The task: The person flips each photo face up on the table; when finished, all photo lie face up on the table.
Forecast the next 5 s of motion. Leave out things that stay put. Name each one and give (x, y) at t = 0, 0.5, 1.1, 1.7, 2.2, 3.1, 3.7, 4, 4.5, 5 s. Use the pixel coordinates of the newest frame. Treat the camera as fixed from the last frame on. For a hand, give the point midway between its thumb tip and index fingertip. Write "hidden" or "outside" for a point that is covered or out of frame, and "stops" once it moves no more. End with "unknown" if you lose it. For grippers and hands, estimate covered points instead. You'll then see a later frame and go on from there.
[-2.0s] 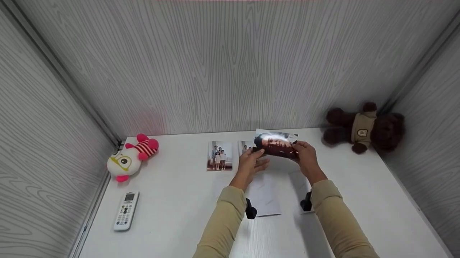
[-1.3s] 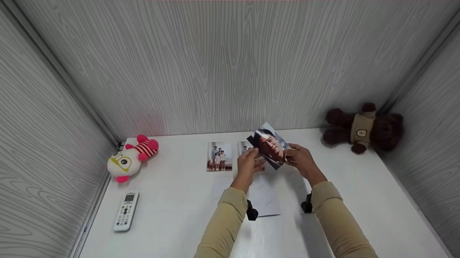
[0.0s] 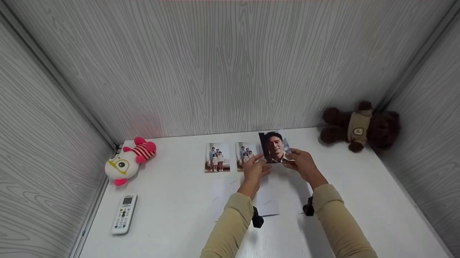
close-up portrait photo of a man: (275, 147) (278, 153) (278, 156) stops
left hand: (262, 154) (265, 158) (269, 159) (268, 157) (266, 157) (203, 174) (199, 188) (202, 188) stops
right hand: (284, 148) (287, 152) (285, 156) (286, 155) (288, 153) (246, 173) (238, 183) stops

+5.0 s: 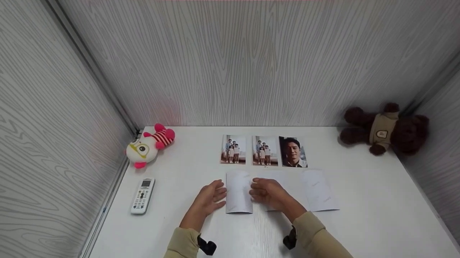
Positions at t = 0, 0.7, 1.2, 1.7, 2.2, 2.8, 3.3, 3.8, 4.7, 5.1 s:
photo of a man in a dark sweater: (239, 192) (237, 192) (238, 192) (239, 189) (239, 185) (239, 185) (237, 176) (239, 177) (240, 180) (241, 184)

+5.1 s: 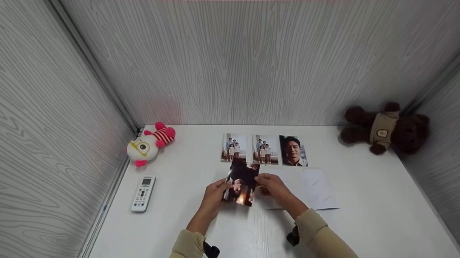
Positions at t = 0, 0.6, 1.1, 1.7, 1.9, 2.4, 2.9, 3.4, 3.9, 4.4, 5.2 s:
photo of a man in a dark sweater: (241, 183) (245, 187) (245, 179) (243, 183) (242, 183) (242, 177) (238, 174) (240, 185) (240, 186) (235, 187) (231, 184)
left hand: (228, 177) (233, 180) (230, 180) (224, 175) (222, 174) (230, 176) (227, 172) (230, 173) (224, 177) (219, 177) (215, 173)

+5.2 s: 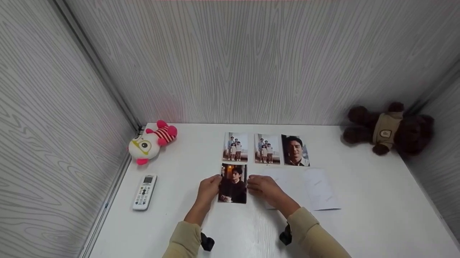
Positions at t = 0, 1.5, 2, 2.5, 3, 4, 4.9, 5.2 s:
photo of a dog in autumn leaves: (279, 188) (279, 188) (280, 188) (280, 188) (279, 188) (279, 185) (275, 172) (272, 173)
left hand: (217, 172) (257, 177) (259, 178) (259, 178) (259, 178) (260, 180) (256, 175) (255, 174)
right hand: (247, 174) (290, 168) (289, 170) (290, 169) (288, 170) (286, 170) (281, 170) (281, 171)

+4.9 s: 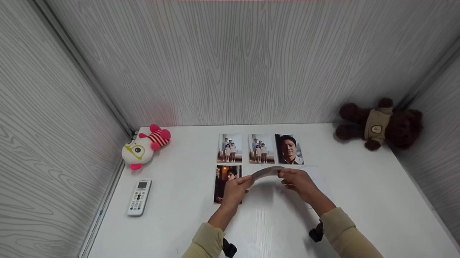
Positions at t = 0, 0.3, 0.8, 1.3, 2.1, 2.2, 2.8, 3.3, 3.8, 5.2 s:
right hand: (276, 169) (275, 170) (274, 172) (272, 172) (273, 169) (274, 168) (278, 166) (278, 164) (278, 165) (273, 182)

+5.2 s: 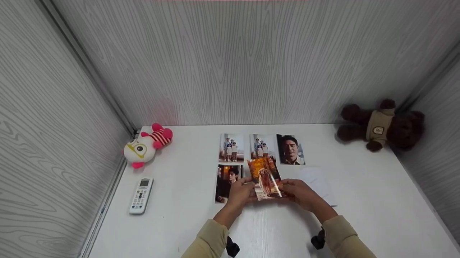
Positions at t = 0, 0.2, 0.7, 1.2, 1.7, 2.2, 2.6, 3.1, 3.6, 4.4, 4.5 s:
left hand: (251, 176) (250, 178) (250, 180) (249, 181) (249, 180) (252, 179) (257, 179) (276, 183) (296, 181) (292, 186) (295, 186)
right hand: (274, 182) (274, 181) (274, 184) (274, 184) (275, 184) (277, 182) (277, 182) (296, 170) (328, 168) (322, 171) (322, 171)

